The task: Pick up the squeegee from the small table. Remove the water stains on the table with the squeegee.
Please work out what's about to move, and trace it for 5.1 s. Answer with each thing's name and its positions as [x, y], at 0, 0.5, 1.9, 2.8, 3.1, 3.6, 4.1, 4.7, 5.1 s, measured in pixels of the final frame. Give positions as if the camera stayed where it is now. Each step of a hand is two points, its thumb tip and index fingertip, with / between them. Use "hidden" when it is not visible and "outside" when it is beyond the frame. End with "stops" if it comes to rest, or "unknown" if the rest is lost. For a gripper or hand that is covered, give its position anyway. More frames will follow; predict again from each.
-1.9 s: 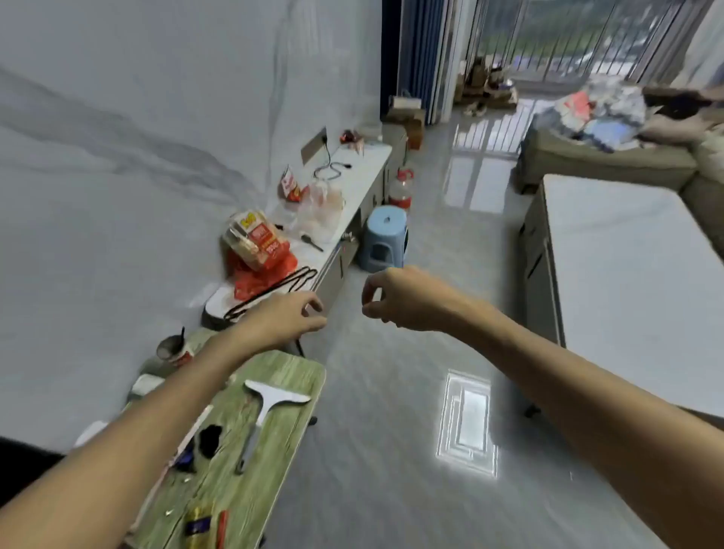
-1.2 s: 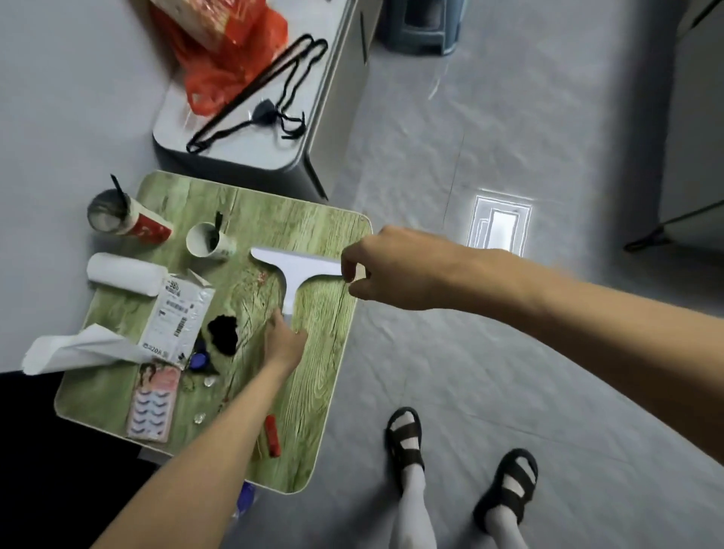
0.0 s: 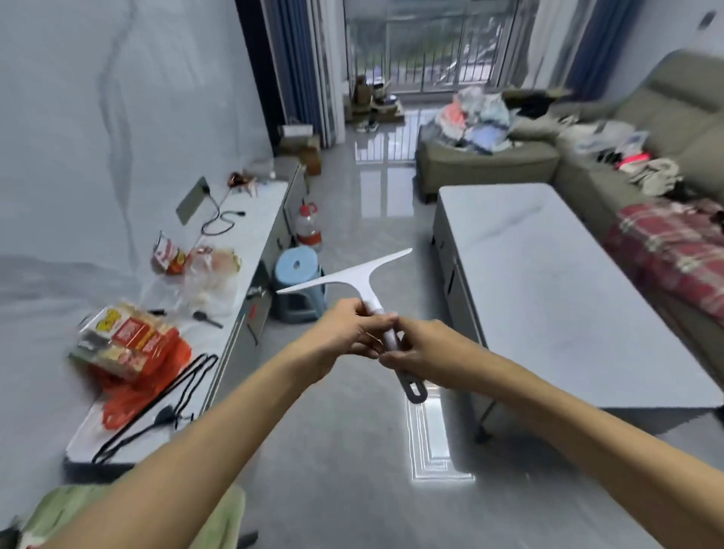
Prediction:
white plastic squeegee: [366, 293] [498, 181] [505, 121] [543, 175] [545, 174] [535, 193] [542, 195] [540, 177] [532, 198]
left hand: [402, 310]/[396, 320] [477, 203]/[475, 207] [475, 116]/[476, 119] [494, 186]/[497, 180] [490, 195]/[493, 194] stops
right hand: [391, 350]/[393, 341] [504, 209]/[512, 221] [506, 123]/[506, 130] [543, 172]/[543, 176] [545, 176]/[543, 177] [536, 186]/[537, 189] [536, 190]/[537, 193] [538, 180]/[537, 182] [534, 193]/[536, 193]

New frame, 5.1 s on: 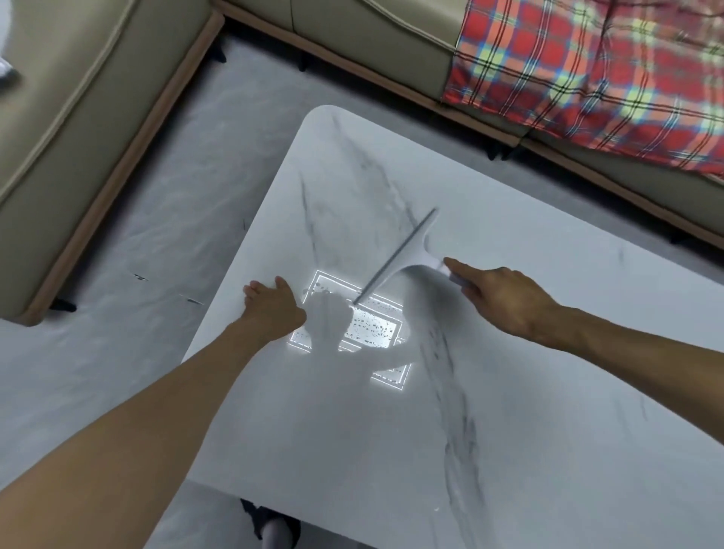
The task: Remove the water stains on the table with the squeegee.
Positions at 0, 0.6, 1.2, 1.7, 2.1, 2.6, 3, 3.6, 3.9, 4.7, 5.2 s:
white plastic squeegee: [428, 259] [324, 222] [313, 240] [308, 372] [171, 436] [277, 438] [171, 470] [381, 440] [261, 494] [356, 539] [453, 520]
left hand: [288, 309]/[270, 278] [232, 325]/[222, 336] [187, 367]/[181, 381] [151, 390]/[153, 422] [95, 423]/[107, 401] [155, 437]/[156, 408] [128, 427]/[130, 445] [232, 438]/[221, 395] [217, 460]/[199, 414] [289, 457]/[265, 432] [281, 464]/[260, 428]
right hand: [467, 284]/[448, 259] [347, 257]/[340, 227] [331, 272]/[330, 246] [357, 399]/[339, 367] [209, 447]/[199, 423] [320, 444]/[301, 419] [217, 463]/[186, 449] [428, 460]/[406, 430] [308, 493]/[284, 474] [393, 526]/[369, 511] [504, 525]/[474, 503]

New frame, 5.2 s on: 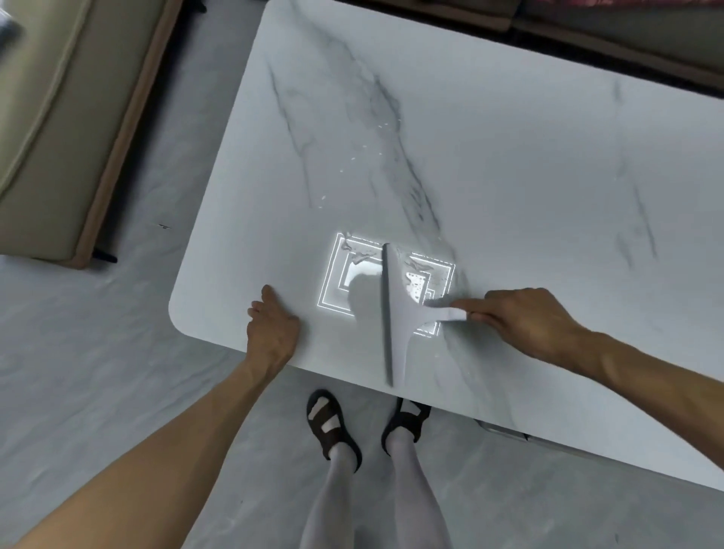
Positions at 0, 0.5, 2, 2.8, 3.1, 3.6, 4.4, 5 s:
white plastic squeegee: [427, 314] [216, 328] [448, 323] [421, 331] [291, 347] [326, 239] [256, 213] [475, 130]
left hand: [282, 316]/[260, 290] [161, 319]/[175, 338] [349, 330]/[340, 306] [308, 312]/[296, 303] [216, 316]/[217, 318] [243, 260]/[244, 276] [215, 234]/[194, 220] [363, 205]/[307, 153]
right hand: [474, 307]/[446, 297] [251, 316]/[239, 312] [491, 322]/[466, 310] [453, 324]/[459, 322] [306, 331]/[315, 327] [354, 232]/[348, 236] [278, 202]/[287, 207] [512, 124]/[512, 138]

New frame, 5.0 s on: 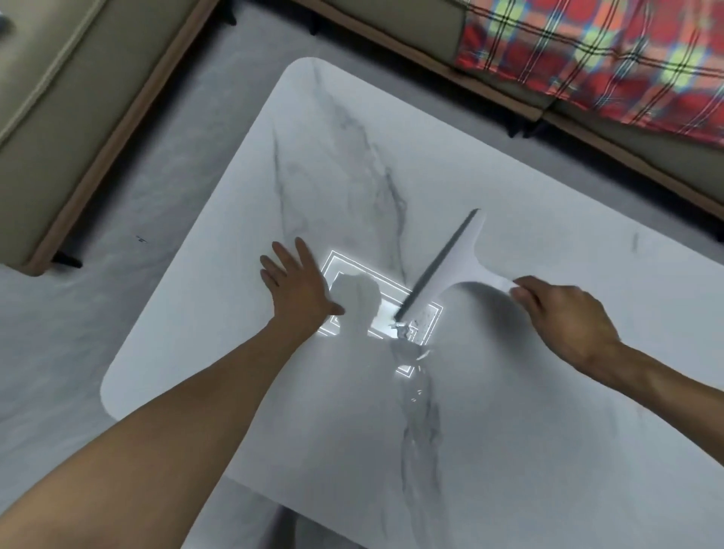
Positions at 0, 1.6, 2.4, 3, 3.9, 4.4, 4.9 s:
white plastic squeegee: [477, 273] [549, 259] [587, 276] [532, 305] [563, 341] [523, 248] [501, 328]
left hand: [344, 310]/[294, 243] [389, 272]/[359, 247] [391, 288]/[369, 244] [384, 289]/[370, 246] unknown
right hand: [518, 286]/[515, 292] [574, 288]/[566, 265] [600, 303]/[586, 289] [542, 340]/[530, 314] [599, 368]/[585, 332] [524, 289]/[529, 254] [528, 357]/[518, 322]

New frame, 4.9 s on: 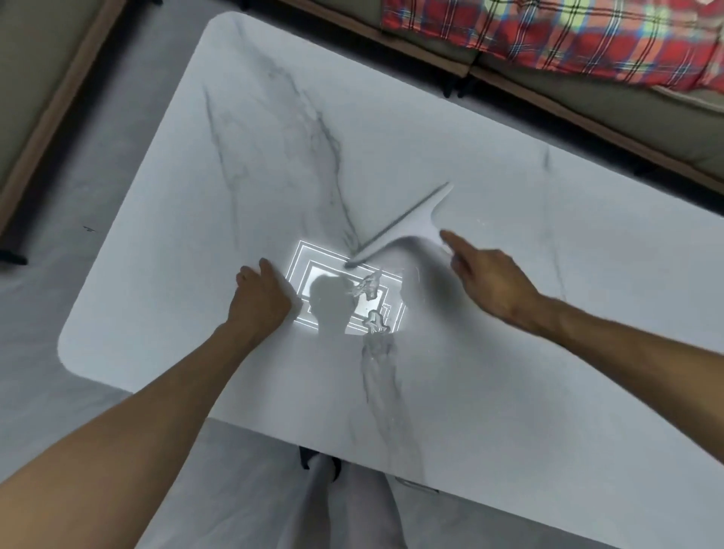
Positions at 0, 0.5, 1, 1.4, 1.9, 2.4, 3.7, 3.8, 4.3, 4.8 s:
white plastic squeegee: [428, 231] [365, 284] [303, 337] [369, 333] [303, 368] [310, 333] [472, 389] [470, 397] [431, 444] [463, 474]
left hand: [247, 297]/[256, 279] [254, 342]/[241, 306] [210, 345]/[210, 313] [230, 359]/[221, 335] [207, 357]/[208, 331] [214, 373]/[209, 344] [310, 396]/[320, 347] [314, 396]/[324, 353] [350, 434]/[334, 386] [366, 428]/[344, 383]
right hand: [452, 251]/[441, 224] [395, 316]/[380, 286] [330, 346]/[305, 329] [414, 338]/[386, 321] [336, 367]/[309, 355] [352, 339]/[328, 323] [518, 397]/[488, 377] [512, 409]/[481, 390] [465, 437]/[435, 431] [490, 467]/[463, 454]

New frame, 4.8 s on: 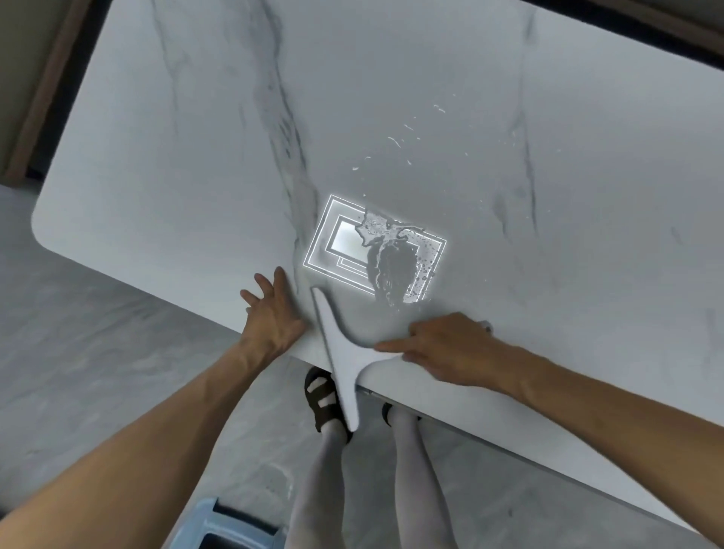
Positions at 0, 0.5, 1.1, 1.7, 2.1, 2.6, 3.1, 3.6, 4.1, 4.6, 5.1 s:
white plastic squeegee: [368, 355] [475, 313] [290, 342] [521, 309] [383, 330] [413, 253] [412, 213] [330, 211] [555, 162] outside [585, 102]
left hand: [292, 315]/[276, 272] [305, 313]/[277, 272] [228, 316]/[227, 281] [332, 304]/[320, 272] [289, 283]/[287, 299] [292, 260]/[296, 265] [288, 182]/[281, 220] [250, 210]/[246, 187] [399, 200]/[365, 138] [404, 195]/[361, 122] [406, 194]/[362, 120]
right hand: [398, 352]/[371, 337] [510, 307]/[485, 295] [315, 340]/[296, 330] [562, 307]/[533, 294] [411, 321]/[389, 315] [455, 251]/[434, 241] [445, 211]/[425, 201] [362, 197]/[345, 193] [601, 164]/[575, 152] outside [630, 115]/[608, 96]

